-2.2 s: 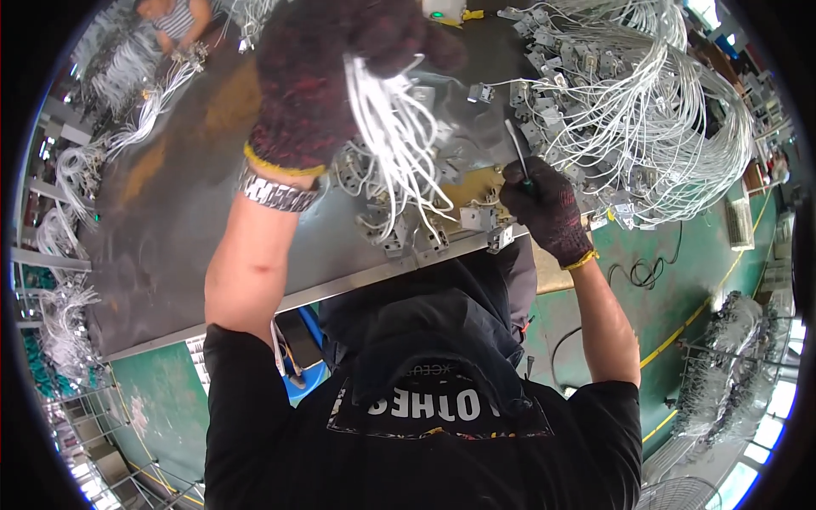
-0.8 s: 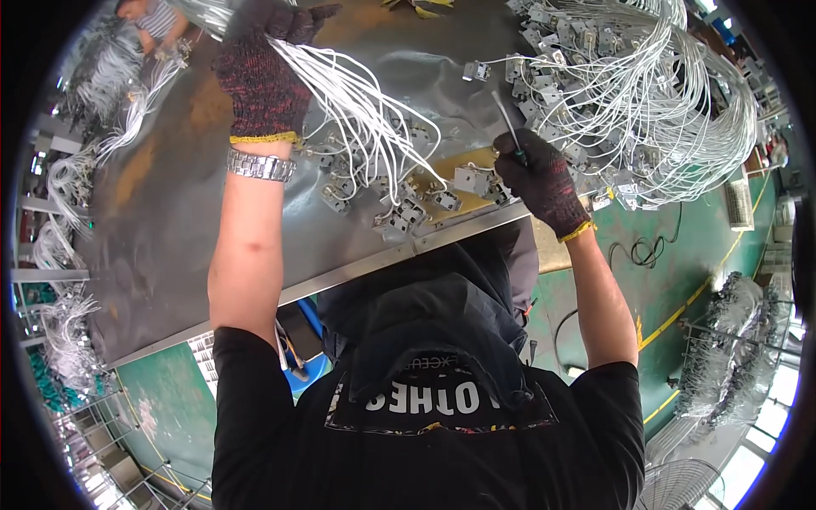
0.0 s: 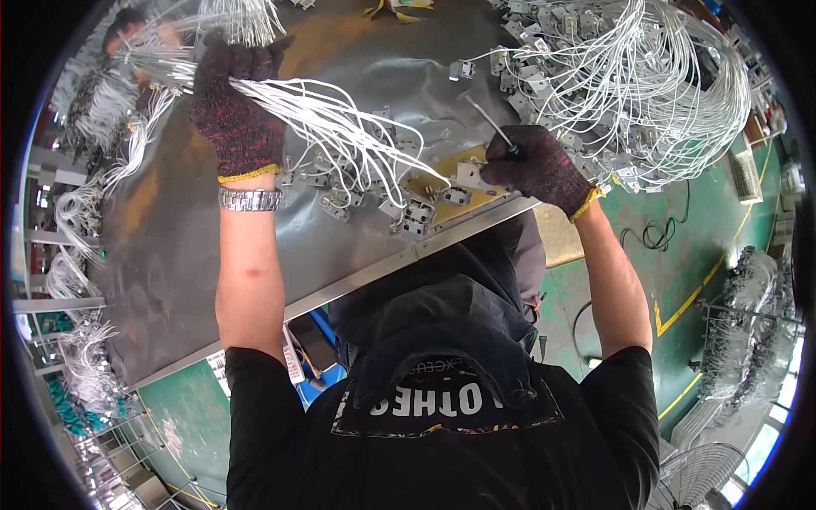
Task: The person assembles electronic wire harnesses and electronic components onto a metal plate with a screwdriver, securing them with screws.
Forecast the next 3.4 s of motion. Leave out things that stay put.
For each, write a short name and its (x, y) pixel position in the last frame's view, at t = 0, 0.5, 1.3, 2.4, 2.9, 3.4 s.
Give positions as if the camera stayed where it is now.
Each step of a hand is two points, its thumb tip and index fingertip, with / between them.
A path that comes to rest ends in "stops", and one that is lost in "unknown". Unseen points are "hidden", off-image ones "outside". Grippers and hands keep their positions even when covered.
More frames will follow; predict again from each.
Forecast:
bundle of white wires with metal components: (329, 125) (338, 121) (326, 127) (290, 133) (285, 119) (120, 164)
green-handled screwdriver: (500, 131) (464, 158) hidden (441, 133) (509, 177) hidden
small gray metal bracket: (472, 175) (470, 171) hidden hidden hidden (515, 155)
left hand: (213, 52)/(223, 34) (237, 38)/(244, 25) (221, 61)/(227, 44) (297, 63)/(279, 44) outside (284, 132)/(265, 132)
right hand: (486, 178)/(494, 167) (480, 190)/(468, 147) (465, 172)/(460, 146) (420, 161)/(418, 162) (472, 180)/(470, 175) (439, 209)/(436, 202)

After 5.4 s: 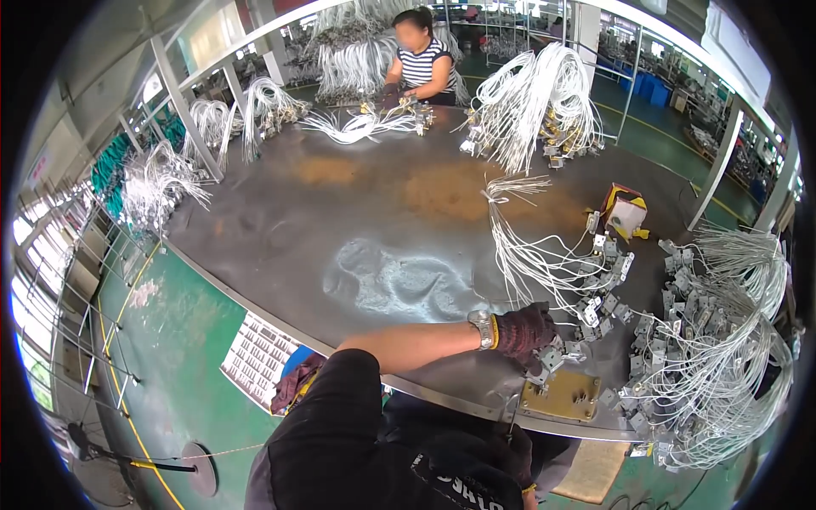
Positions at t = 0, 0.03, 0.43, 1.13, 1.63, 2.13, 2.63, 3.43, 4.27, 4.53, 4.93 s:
green-handled screwdriver: (514, 418) (514, 419) (515, 422) (517, 424) (548, 418) (565, 408) (572, 401) (616, 373) (579, 386) (557, 391) (566, 390)
wired gray metal switch component: (548, 361) (549, 361) (543, 370) (580, 363) (557, 376) (551, 380) (551, 383) (553, 382) (550, 382) (543, 377) (556, 374)
left hand: (526, 374)/(549, 345) (525, 375)/(549, 346) (515, 369)/(547, 341) (557, 367)/(565, 344) (542, 389)/(545, 356) (536, 395)/(542, 362) (530, 401)/(561, 368) (535, 395)/(542, 364) (530, 407)/(547, 373) (537, 387)/(545, 365) (554, 374)/(551, 352)
right hand: (489, 444)/(494, 435) (489, 444)/(494, 435) (490, 442)/(496, 433) (493, 442)/(497, 435) (528, 424)/(542, 411) (544, 411)/(562, 393) (546, 402)/(554, 397) (592, 379)/(605, 367) (556, 395)/(559, 390) (540, 401)/(548, 395) (545, 401)/(551, 397)

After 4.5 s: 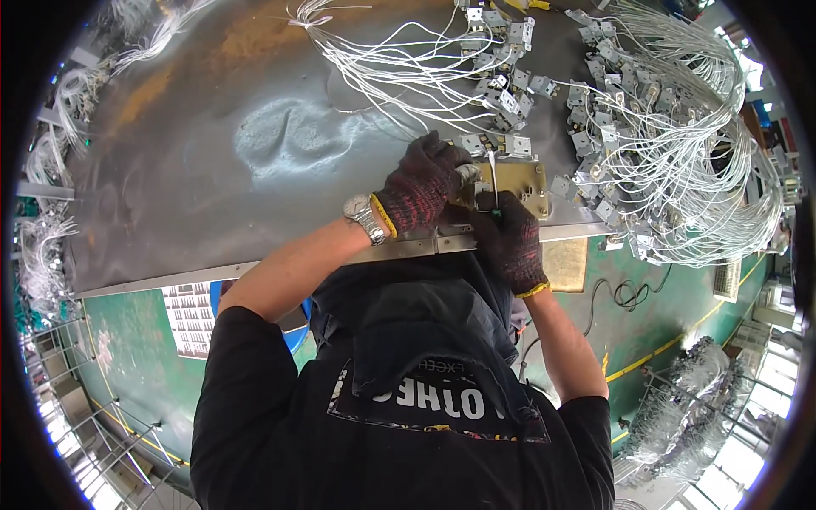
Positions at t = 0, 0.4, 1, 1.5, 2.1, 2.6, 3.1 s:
green-handled screwdriver: (495, 194) (506, 189) (507, 196) (520, 212) stops
wired gray metal switch component: (469, 180) (484, 173) (489, 175) (491, 188) stops
left hand: (467, 194)/(466, 166) (483, 174)/(468, 148) (486, 200)/(480, 173) (488, 203)/(495, 179) (490, 212)/(495, 179) stops
right hand: (478, 213)/(485, 202) (485, 210)/(490, 202) (495, 217)/(499, 199) (538, 249)/(532, 214) (538, 248)/(531, 218) (533, 244)/(528, 215) (534, 237)/(528, 213)

